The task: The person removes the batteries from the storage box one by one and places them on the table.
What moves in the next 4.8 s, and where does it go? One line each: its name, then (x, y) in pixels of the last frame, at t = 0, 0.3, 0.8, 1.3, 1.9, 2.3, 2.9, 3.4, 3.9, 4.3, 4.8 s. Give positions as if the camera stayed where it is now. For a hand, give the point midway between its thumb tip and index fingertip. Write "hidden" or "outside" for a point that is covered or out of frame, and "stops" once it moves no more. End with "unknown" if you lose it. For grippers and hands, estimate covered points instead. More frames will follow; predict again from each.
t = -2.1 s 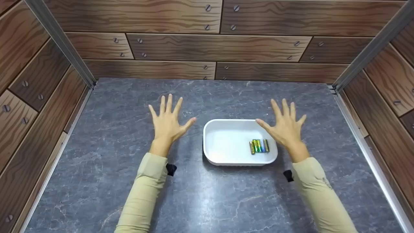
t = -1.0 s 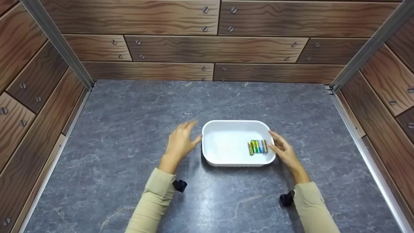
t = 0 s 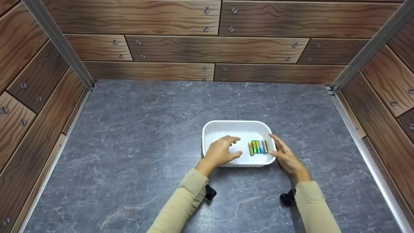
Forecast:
gold and black battery: (251, 149) (251, 149) (251, 149) (251, 148) (246, 146) (245, 145) (233, 143) (223, 141) (210, 141) (203, 140) (197, 142)
left hand: (246, 148) (251, 150) (255, 152) (255, 151) (251, 150) (249, 149) (239, 146) (229, 145) (217, 144) (210, 144) (205, 145)

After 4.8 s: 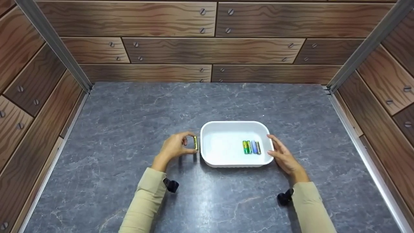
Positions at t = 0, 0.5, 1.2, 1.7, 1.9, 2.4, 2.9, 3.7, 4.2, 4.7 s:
left hand: (203, 146) (200, 149) (196, 151) (197, 148) (198, 146) (204, 141) (214, 140) (228, 145) (235, 147) (242, 149)

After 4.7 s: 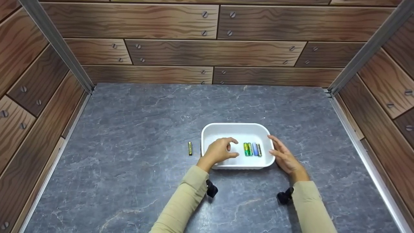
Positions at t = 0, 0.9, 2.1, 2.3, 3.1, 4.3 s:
green and yellow battery: (246, 150) (246, 150) (244, 148) (242, 147) (235, 144) (212, 143)
left hand: (243, 151) (250, 151) (249, 151) (247, 150) (241, 147) (218, 147)

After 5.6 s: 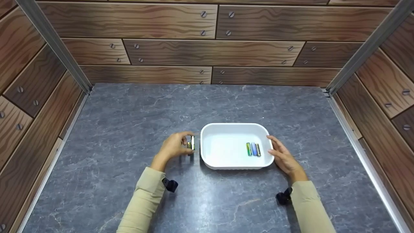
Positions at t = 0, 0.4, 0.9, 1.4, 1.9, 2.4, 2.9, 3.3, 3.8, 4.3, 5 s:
green and yellow battery: (193, 143) (189, 144) (186, 147) (184, 148) (184, 149) (151, 151) stops
left hand: (201, 146) (197, 148) (194, 150) (192, 152) (192, 151) (195, 146) (204, 144) (214, 144) (230, 146) (242, 150) (251, 151)

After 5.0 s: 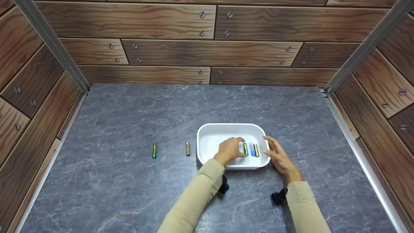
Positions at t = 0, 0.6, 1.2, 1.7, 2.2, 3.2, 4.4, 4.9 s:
green and yellow battery: (245, 149) (245, 149) (245, 148) (246, 147) (245, 146) (235, 142) (213, 140) (204, 141)
left hand: (250, 151) (250, 152) (250, 152) (250, 150) (250, 149) (240, 146) (220, 144) (211, 145)

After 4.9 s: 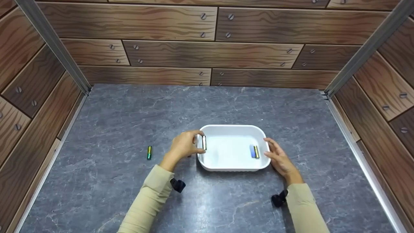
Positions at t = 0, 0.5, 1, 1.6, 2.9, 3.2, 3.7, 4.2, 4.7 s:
green and yellow battery: (204, 142) (197, 145) (191, 148) (184, 150) hidden hidden (180, 152) stops
left hand: (211, 146) (205, 148) (199, 152) (191, 153) (204, 145) (213, 145) (233, 149) (246, 151) (253, 153)

